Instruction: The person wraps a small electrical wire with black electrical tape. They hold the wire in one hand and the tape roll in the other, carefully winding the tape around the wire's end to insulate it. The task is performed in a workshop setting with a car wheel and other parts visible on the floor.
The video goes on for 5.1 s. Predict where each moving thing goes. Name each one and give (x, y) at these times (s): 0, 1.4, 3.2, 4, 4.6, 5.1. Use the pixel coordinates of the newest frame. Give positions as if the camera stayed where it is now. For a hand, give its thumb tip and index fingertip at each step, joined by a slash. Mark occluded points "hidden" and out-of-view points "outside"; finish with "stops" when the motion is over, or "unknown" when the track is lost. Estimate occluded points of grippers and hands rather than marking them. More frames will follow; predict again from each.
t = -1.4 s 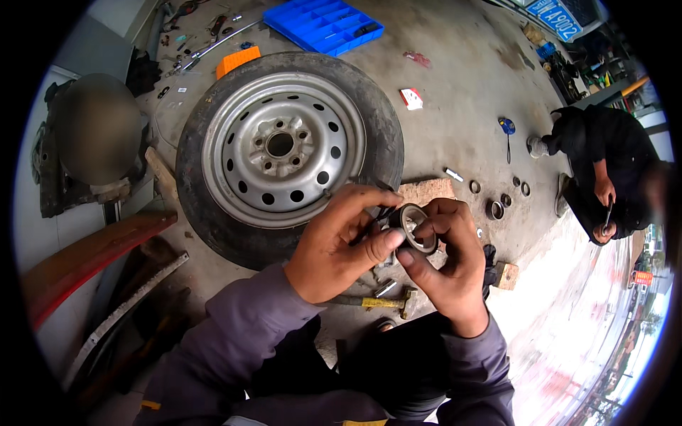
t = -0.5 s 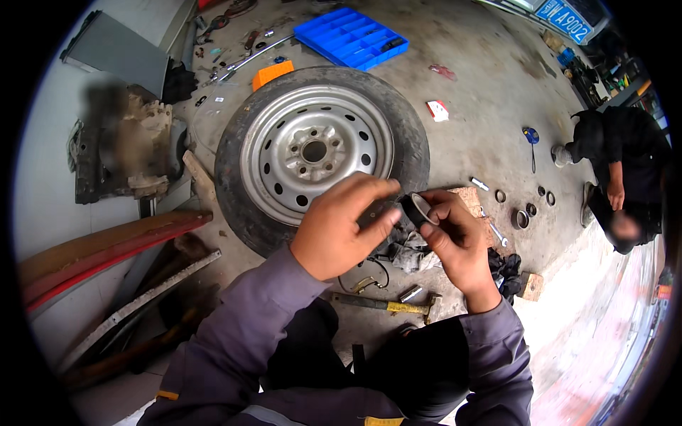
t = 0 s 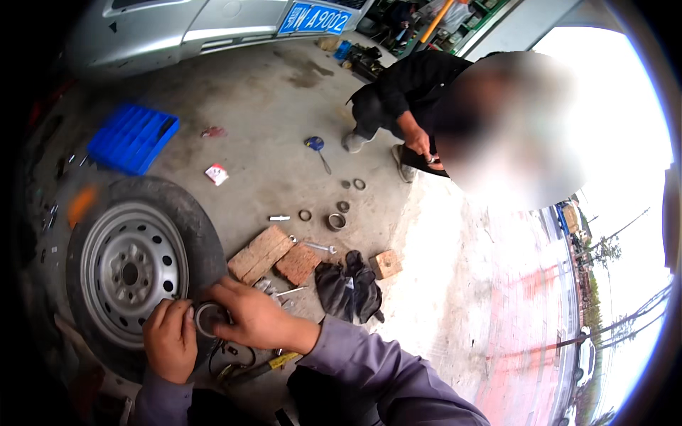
black electrical tape roll: (211, 318) (275, 300) (243, 280) (260, 285) (258, 305) (262, 305)
strip of black tape: hidden hidden hidden (217, 283) (235, 306) (235, 311)
left hand: (192, 310)/(192, 303) (230, 278)/(241, 292) (231, 286)/(228, 286) (191, 277)/(196, 278) (231, 315)/(229, 299) (224, 322)/(224, 307)
right hand: (215, 321)/(208, 291) (273, 263)/(256, 281) (231, 288)/(237, 257) (247, 295)/(245, 282) (247, 313)/(238, 298) (253, 310)/(242, 298)

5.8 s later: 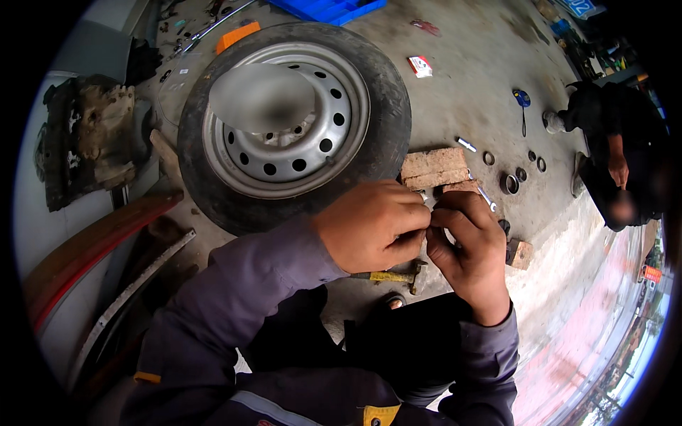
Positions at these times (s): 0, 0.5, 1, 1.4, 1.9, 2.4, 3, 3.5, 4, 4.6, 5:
black electrical tape roll: (411, 152) (389, 120) stops
black cable with metal brackets: (363, 251) (363, 251) (363, 251) (363, 251) (343, 242) (414, 211) (408, 248) (416, 239) (433, 250) (451, 238) (437, 222)
strip of black tape: (402, 190) (380, 164) (395, 188) (424, 189) (457, 220) (471, 201) (471, 229) (470, 268) (479, 246) (450, 254) (440, 245)
left hand: (419, 239)/(414, 230) (369, 170)/(376, 171) (367, 169)/(390, 188) (354, 167)/(383, 168) (311, 253)/(302, 249) (354, 250)/(349, 254) (326, 338)/(337, 323) (390, 267)/(404, 218) (421, 258)/(424, 247) (429, 262)/(430, 250) (421, 253)/(423, 241)
right hand: (436, 231)/(438, 216) (381, 123)/(393, 110) (385, 207)/(395, 157) (428, 206)/(435, 197) (455, 233)/(456, 220) (472, 208)/(461, 211) (501, 180)/(461, 174) (474, 284)/(434, 234) (456, 269)/(461, 245) (447, 265)/(467, 252) (437, 257)/(450, 250)

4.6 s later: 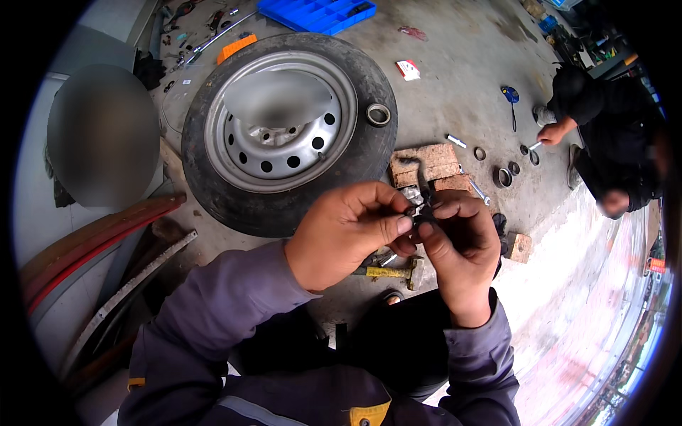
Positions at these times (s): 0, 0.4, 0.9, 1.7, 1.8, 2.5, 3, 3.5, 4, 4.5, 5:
black cable with metal brackets: (421, 197) (408, 188) (405, 183) (414, 188) (414, 188) (426, 187) (423, 172) (421, 190) (412, 201) (413, 217) (425, 201)
left hand: (404, 225)/(404, 215) (400, 222)/(399, 209) (393, 217)/(395, 203) (401, 225)/(410, 214) (400, 230)/(414, 215) (411, 227)/(431, 208) (416, 220)/(425, 194) (414, 219)/(419, 201) (414, 217)/(416, 218) (407, 229)/(403, 211) (411, 212)/(422, 213)
right hand: (422, 228)/(440, 213) (415, 227)/(427, 218) (413, 222)/(424, 213) (425, 221)/(431, 216) (424, 222)/(431, 218) (443, 213)/(435, 211) (439, 215)/(434, 210) (433, 214)/(431, 212) (423, 235)/(430, 216) (426, 227)/(437, 216) (429, 218)/(438, 204)

